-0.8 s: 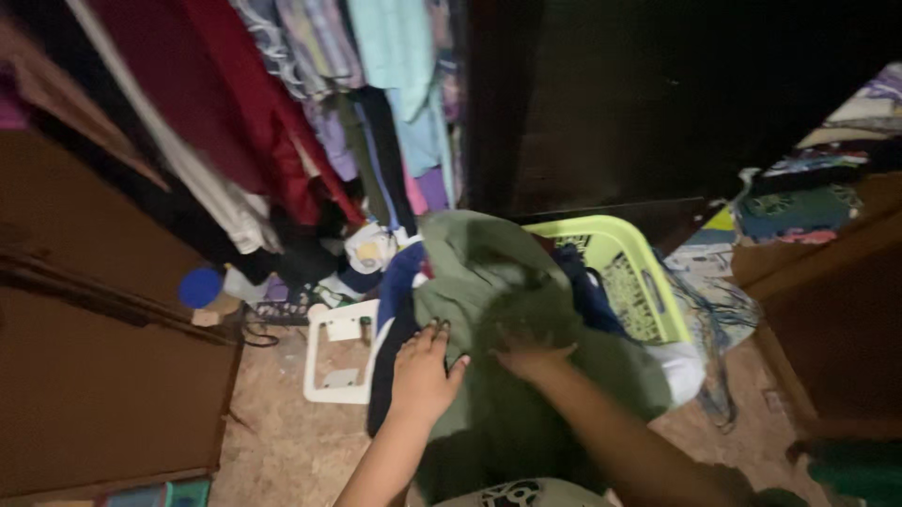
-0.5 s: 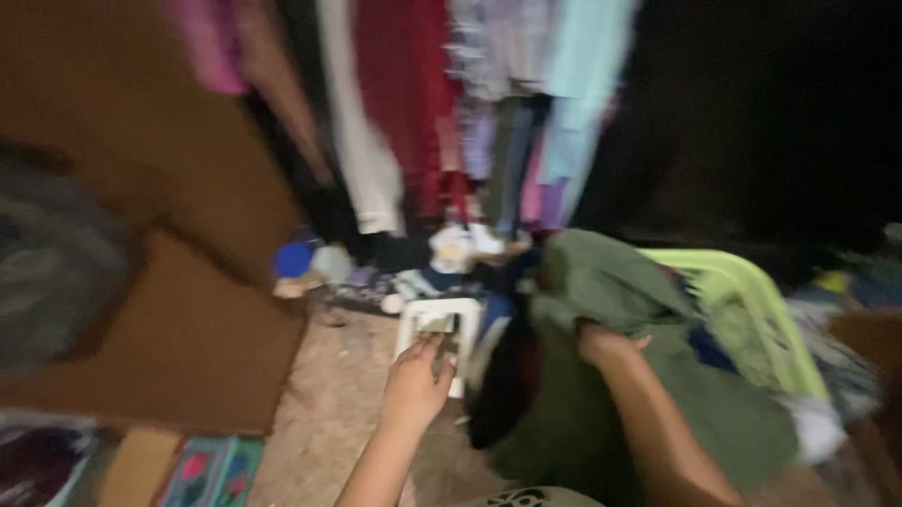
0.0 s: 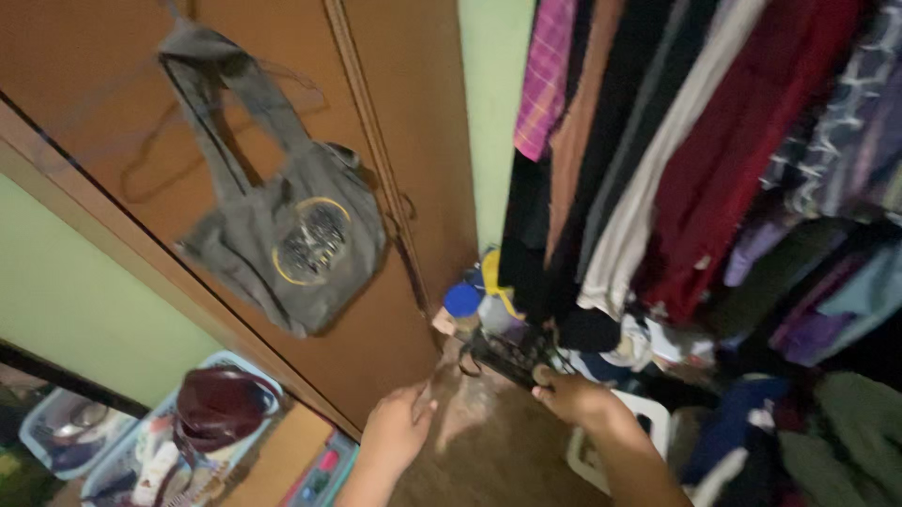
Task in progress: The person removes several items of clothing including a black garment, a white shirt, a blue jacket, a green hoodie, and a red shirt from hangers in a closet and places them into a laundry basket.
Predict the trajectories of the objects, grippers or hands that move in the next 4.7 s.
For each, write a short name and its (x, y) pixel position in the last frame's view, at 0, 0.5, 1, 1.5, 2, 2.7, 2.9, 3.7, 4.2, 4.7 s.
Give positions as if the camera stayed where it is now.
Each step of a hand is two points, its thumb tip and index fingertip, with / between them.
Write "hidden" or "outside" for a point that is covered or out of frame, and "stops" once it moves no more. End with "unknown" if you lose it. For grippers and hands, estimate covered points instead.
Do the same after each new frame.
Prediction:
black garment with white pockets: (523, 232) (523, 232) (523, 232) (523, 232) (623, 83) (550, 50) (530, 163) outside outside outside
left hand: (431, 404)/(423, 387) (424, 331)/(418, 313) (461, 209)/(471, 195) (478, 103)/(478, 73) (454, 115)/(458, 109) (390, 54)/(383, 34) (400, 44)/outside outside outside outside
right hand: (536, 391)/(544, 373) (512, 312)/(526, 295) (521, 211)/(531, 181) (471, 26)/outside outside outside (481, 79)/(500, 64) outside unknown

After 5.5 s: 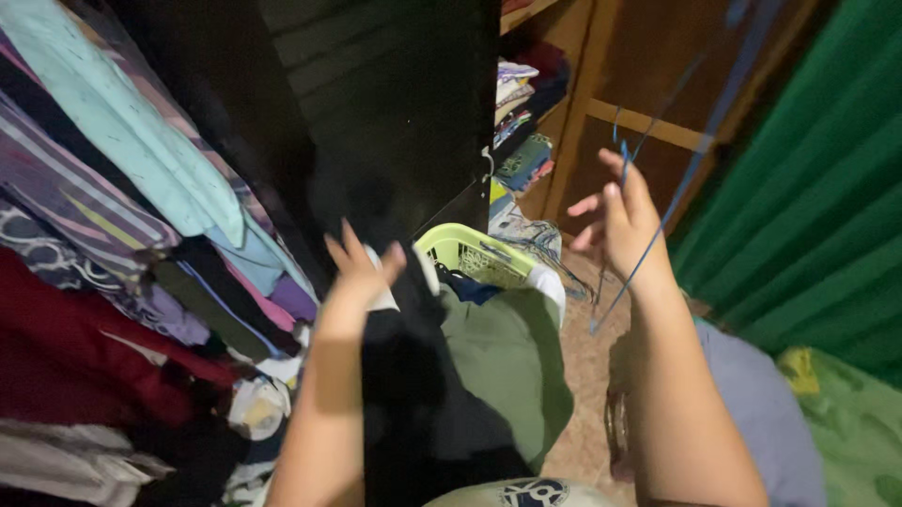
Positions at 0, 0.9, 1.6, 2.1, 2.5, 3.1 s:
black garment with white pockets: (416, 401) (456, 292) (437, 322) (448, 326) (480, 291) (446, 338)
blue wire hanger: (655, 183) (598, 222) hidden hidden hidden hidden
left hand: (399, 246)/(342, 219) (431, 273)/(418, 245) (432, 370)/(404, 372) (466, 393)/(445, 422) (475, 322)/(446, 344) (443, 388)/(417, 384)
right hand: (612, 183)/(602, 156) (591, 213)/(579, 209) (553, 238)/(549, 239) (520, 199)/(514, 183) (482, 281)/(474, 284) (453, 331)/(433, 309)

